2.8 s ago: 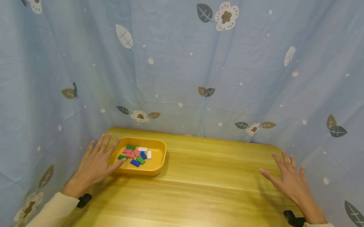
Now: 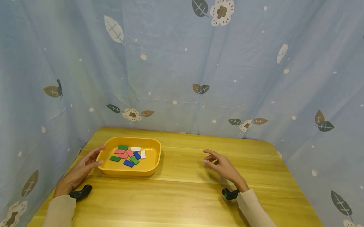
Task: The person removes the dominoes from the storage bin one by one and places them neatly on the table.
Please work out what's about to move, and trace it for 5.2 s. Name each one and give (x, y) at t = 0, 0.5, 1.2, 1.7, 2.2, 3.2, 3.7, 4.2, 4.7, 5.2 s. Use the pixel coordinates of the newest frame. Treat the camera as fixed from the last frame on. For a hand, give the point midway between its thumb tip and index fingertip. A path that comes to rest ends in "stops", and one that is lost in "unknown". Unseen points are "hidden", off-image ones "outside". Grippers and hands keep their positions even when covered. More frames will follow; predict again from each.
green domino: (134, 160) (134, 160) (134, 160) (134, 160) (134, 160) (133, 162) (132, 159) (134, 152) (147, 146) (164, 146)
right hand: (202, 157) (186, 150) (158, 147) (140, 154) (133, 160) (132, 163) (130, 162) (132, 154) (145, 148) (162, 146)

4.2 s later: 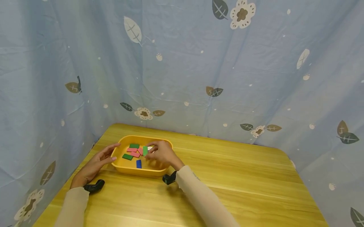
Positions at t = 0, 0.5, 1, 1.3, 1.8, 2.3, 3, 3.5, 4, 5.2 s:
green domino: (146, 151) (158, 146) (174, 146) (183, 146) (197, 149) (202, 151) stops
right hand: (143, 152) (156, 147) (172, 147) (181, 147) (195, 149) (200, 151) (201, 152) (200, 153) (199, 149) (165, 145)

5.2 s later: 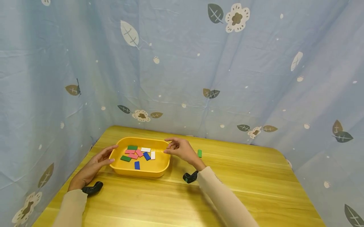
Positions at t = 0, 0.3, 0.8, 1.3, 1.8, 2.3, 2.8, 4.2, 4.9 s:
blue domino: (137, 165) (137, 165) (137, 165) (137, 165) (137, 165) (137, 166) (138, 162) (177, 149) (201, 149)
right hand: (162, 147) (153, 149) (142, 156) (135, 163) (135, 166) (135, 166) (136, 163) (175, 150) (199, 150)

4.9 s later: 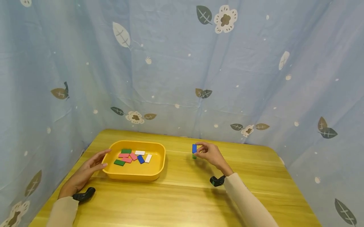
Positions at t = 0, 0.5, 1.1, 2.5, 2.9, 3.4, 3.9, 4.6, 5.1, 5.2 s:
blue domino: (195, 149) (202, 152) stops
right hand: (193, 149) (201, 153) (202, 155) (199, 150) (189, 150) (173, 150) (157, 152) (139, 155) stops

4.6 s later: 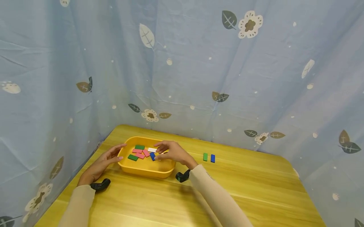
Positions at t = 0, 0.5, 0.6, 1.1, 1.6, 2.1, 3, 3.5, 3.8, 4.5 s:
white domino: (159, 156) (159, 156) (159, 156) (156, 154) (156, 155) (153, 153) (156, 144) (174, 145) (185, 145) (206, 148)
right hand: (153, 153) (153, 154) (153, 154) (151, 156) (154, 157) (151, 155) (154, 146) (171, 146) (183, 147) (204, 148)

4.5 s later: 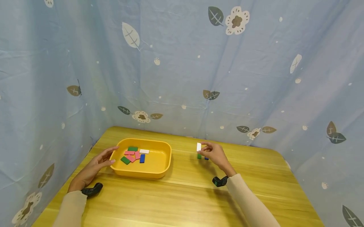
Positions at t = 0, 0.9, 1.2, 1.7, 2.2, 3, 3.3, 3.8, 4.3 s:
white domino: (199, 147) (213, 153) (215, 155) (215, 155) (214, 156) hidden hidden (214, 157) (214, 157)
right hand: (197, 148) (212, 154) (214, 155) (213, 156) (213, 157) (205, 149) (194, 147) (174, 146) (155, 149)

